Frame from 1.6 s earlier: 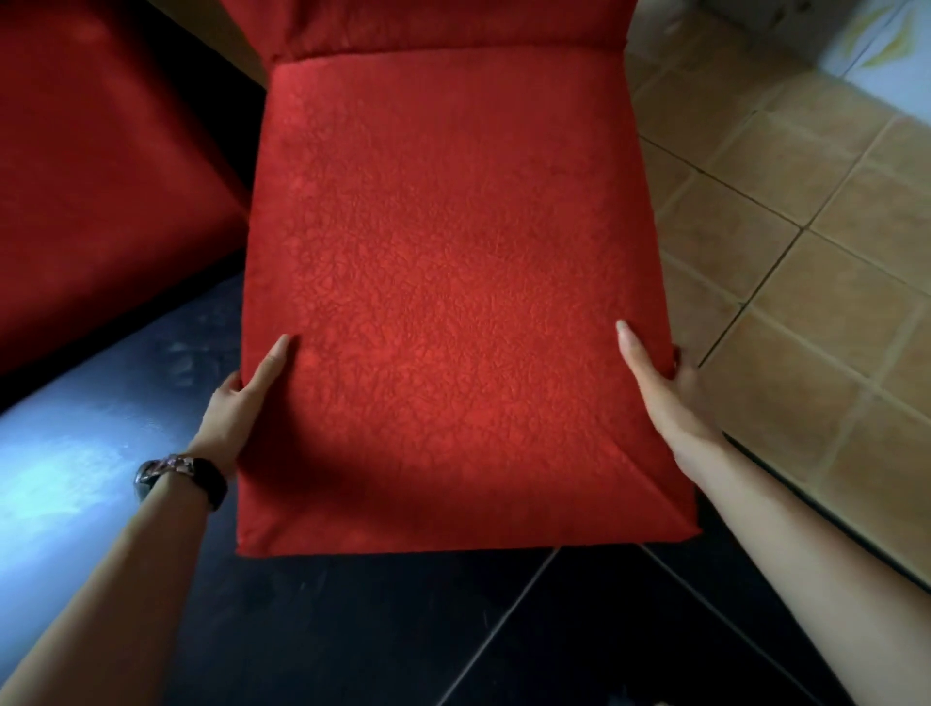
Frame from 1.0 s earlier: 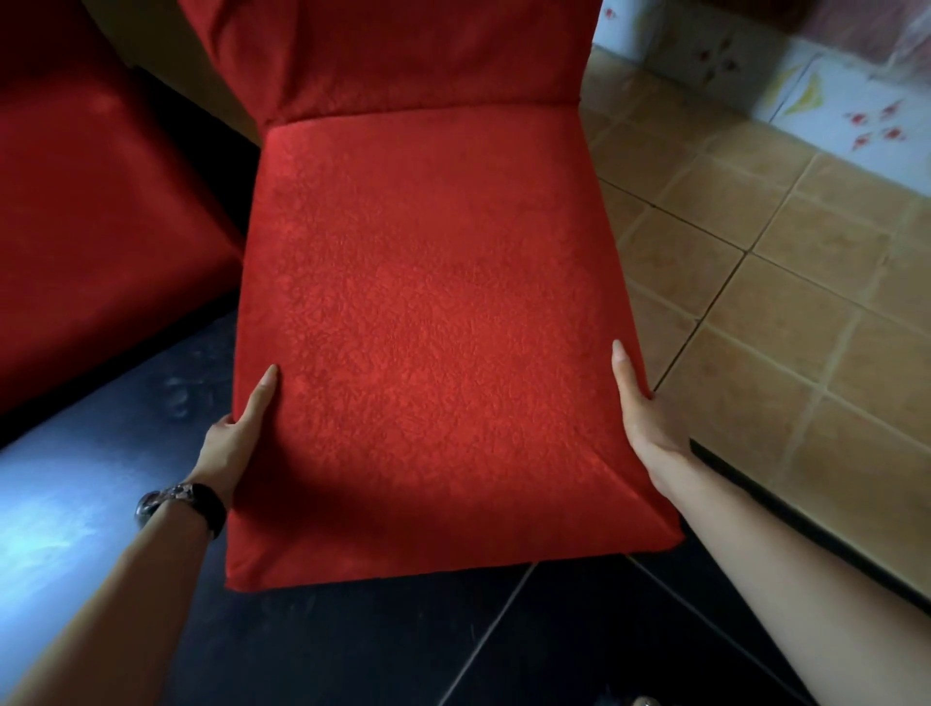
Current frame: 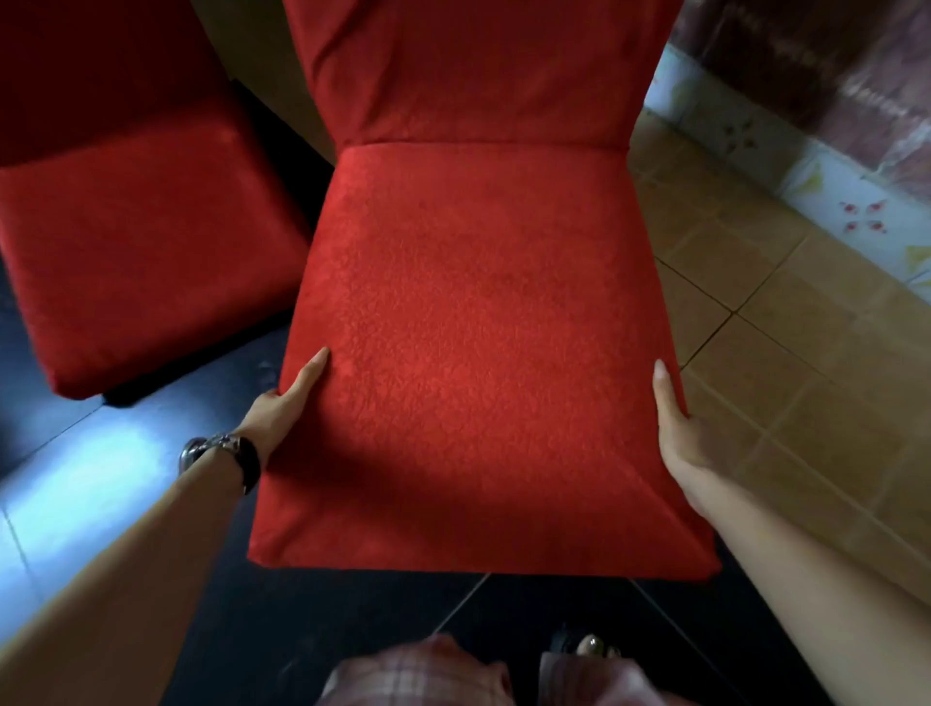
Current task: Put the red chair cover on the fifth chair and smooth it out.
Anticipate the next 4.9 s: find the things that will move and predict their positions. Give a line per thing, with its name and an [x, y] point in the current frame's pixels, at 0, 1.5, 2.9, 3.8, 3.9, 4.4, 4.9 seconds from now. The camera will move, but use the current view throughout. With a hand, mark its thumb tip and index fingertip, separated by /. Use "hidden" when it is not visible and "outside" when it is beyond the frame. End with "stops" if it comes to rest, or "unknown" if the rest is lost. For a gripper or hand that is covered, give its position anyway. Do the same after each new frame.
red-covered chair with black legs: [483, 247] outside hidden hidden hidden hidden hidden
left hand: [327, 342]/[316, 381] outside/[18, 190] unknown
right hand: [666, 361]/[710, 370] outside unknown

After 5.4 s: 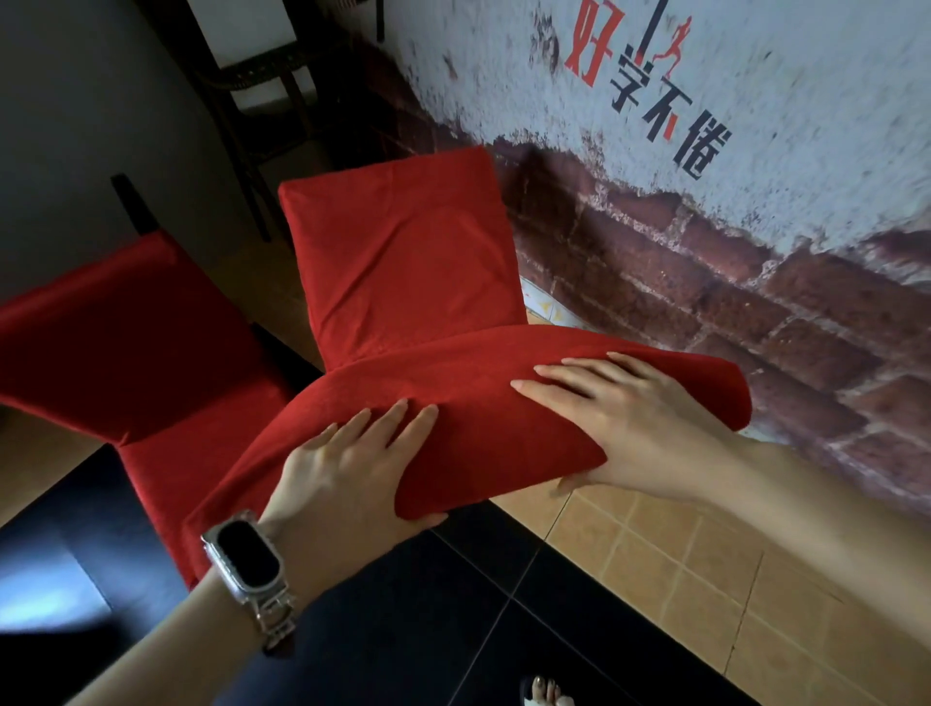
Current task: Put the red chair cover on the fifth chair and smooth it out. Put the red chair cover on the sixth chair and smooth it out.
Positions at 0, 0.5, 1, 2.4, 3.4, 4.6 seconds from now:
red-covered chair with black legs: [436, 357] [433, 316] [425, 286] [416, 272] [429, 248] [429, 248]
left hand: [457, 517]/[433, 407] [390, 260]/[384, 273] [348, 145]/[343, 196] [317, 33]/[322, 90] [272, 361]/[243, 330] [14, 534]/[22, 522]
right hand: [541, 489]/[513, 373] [522, 239]/[513, 260] [500, 116]/[506, 169] [451, 11]/[468, 67] [418, 340]/[416, 310] [239, 453]/[235, 463]

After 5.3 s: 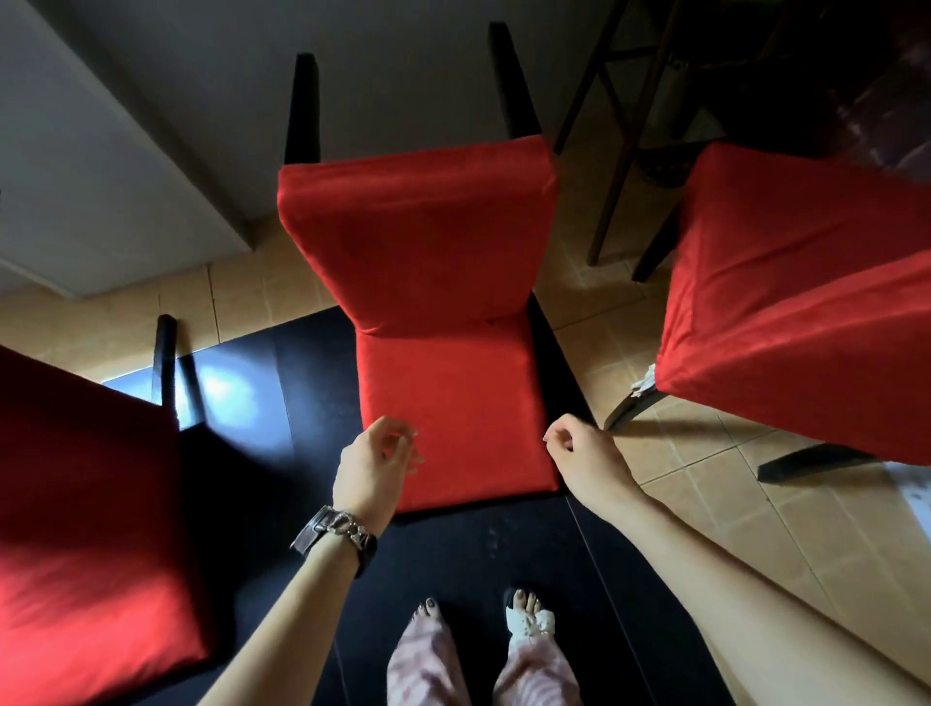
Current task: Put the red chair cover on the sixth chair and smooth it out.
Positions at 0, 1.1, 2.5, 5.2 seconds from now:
red-covered chair with black legs: [439, 320] [439, 320] [447, 349] [409, 282]
left hand: [404, 438]/[418, 438] [412, 455]/[397, 437] [390, 444]/[388, 453] [283, 341]/[269, 329]
right hand: [551, 437]/[544, 444] [483, 459]/[496, 425] [521, 425]/[545, 441] [577, 281]/[598, 299]

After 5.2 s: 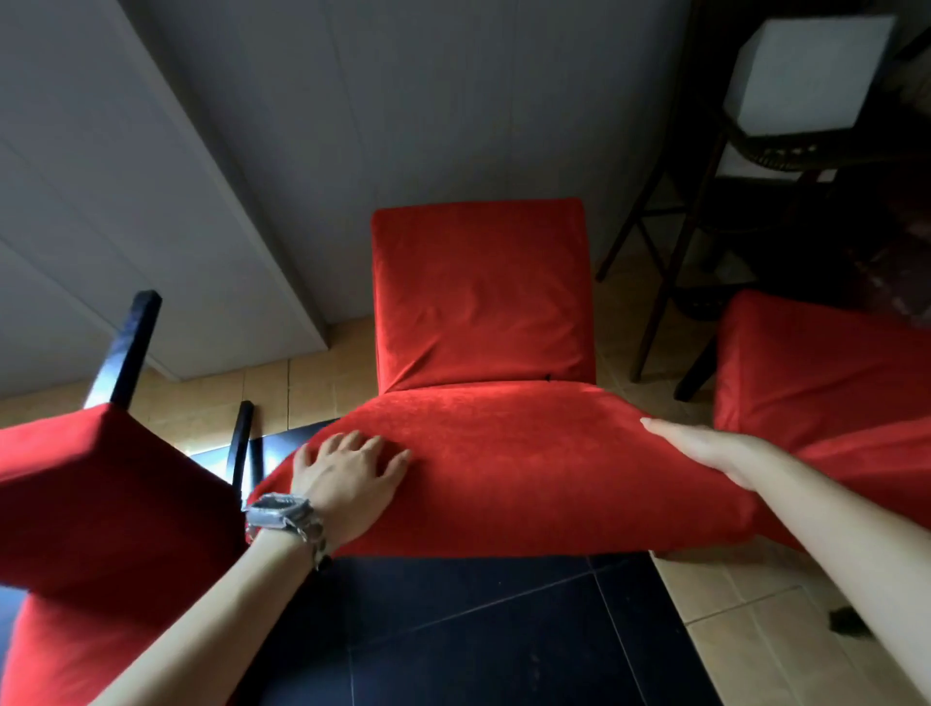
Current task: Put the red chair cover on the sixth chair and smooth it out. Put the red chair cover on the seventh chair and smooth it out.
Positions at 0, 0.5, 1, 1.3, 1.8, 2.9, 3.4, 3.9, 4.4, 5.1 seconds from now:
red-covered chair with black legs: [492, 400] [480, 329] [467, 287] [470, 264] [466, 242] [523, 288] stops
left hand: [407, 447]/[388, 434] [427, 322]/[424, 334] [414, 254]/[418, 272] [413, 221]/[415, 243] [417, 175]/[415, 207] [434, 270]/[392, 230] [203, 498]/[198, 496] [10, 661]/[20, 660] outside outside
right hand: [638, 414]/[654, 429] [512, 320]/[517, 330] [527, 241]/[526, 271] [529, 204]/[527, 235] [524, 165]/[524, 201] [451, 275]/[444, 226] [358, 434]/[344, 417] [186, 549]/[185, 530] [56, 654]/[69, 640] [25, 631]/[41, 636]

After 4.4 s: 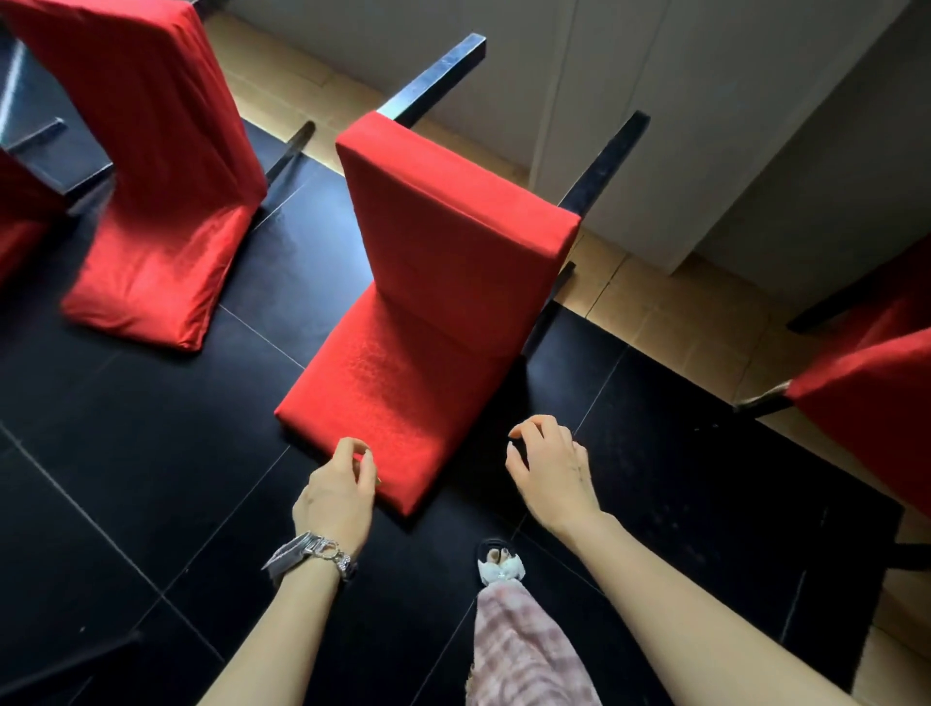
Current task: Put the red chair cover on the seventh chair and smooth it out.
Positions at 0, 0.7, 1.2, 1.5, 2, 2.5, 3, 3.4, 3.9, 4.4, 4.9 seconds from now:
red-covered chair with black legs: [436, 320] [436, 320] [436, 320] [436, 320] [436, 320] [414, 354] [414, 355] [419, 354] [422, 349] [421, 351] [413, 346]
left hand: [364, 451]/[369, 454] [322, 358]/[327, 363] [219, 407]/[226, 409] [278, 432]/[270, 431] [339, 444]/[326, 450] [347, 436]/[331, 460] [350, 428]/[353, 443] [352, 427]/[353, 435] [347, 428]/[353, 429] [346, 426]/[352, 431] [322, 415]/[323, 434]
right hand: [512, 441]/[509, 428] [465, 377]/[464, 386] [359, 393]/[382, 398] [349, 415]/[385, 420] [397, 438]/[442, 451] [413, 444]/[446, 464] [418, 447]/[451, 460] [419, 445]/[444, 455] [416, 445]/[417, 464] [424, 440]/[432, 461] [422, 431]/[420, 459]

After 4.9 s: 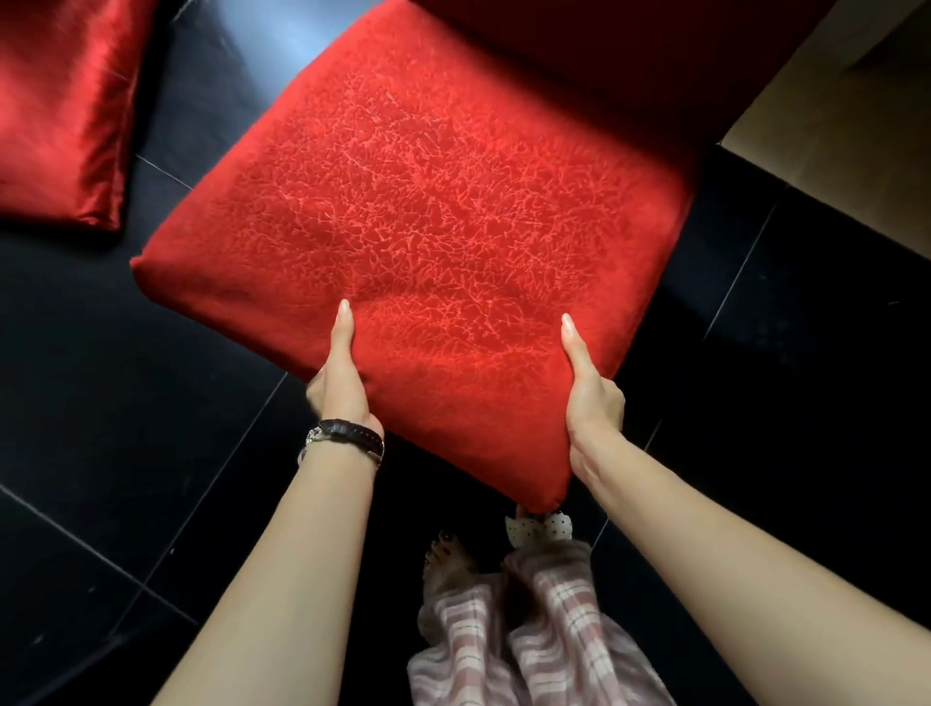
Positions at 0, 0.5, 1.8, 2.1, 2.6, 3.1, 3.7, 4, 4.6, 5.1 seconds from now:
red-covered chair with black legs: [502, 167] [506, 156] [569, 32] [582, 34] outside outside outside outside outside outside
left hand: [356, 301]/[359, 339] [306, 282]/[301, 375] unknown
right hand: [561, 320]/[543, 372] [643, 324]/[598, 410] outside/[849, 239] outside unknown

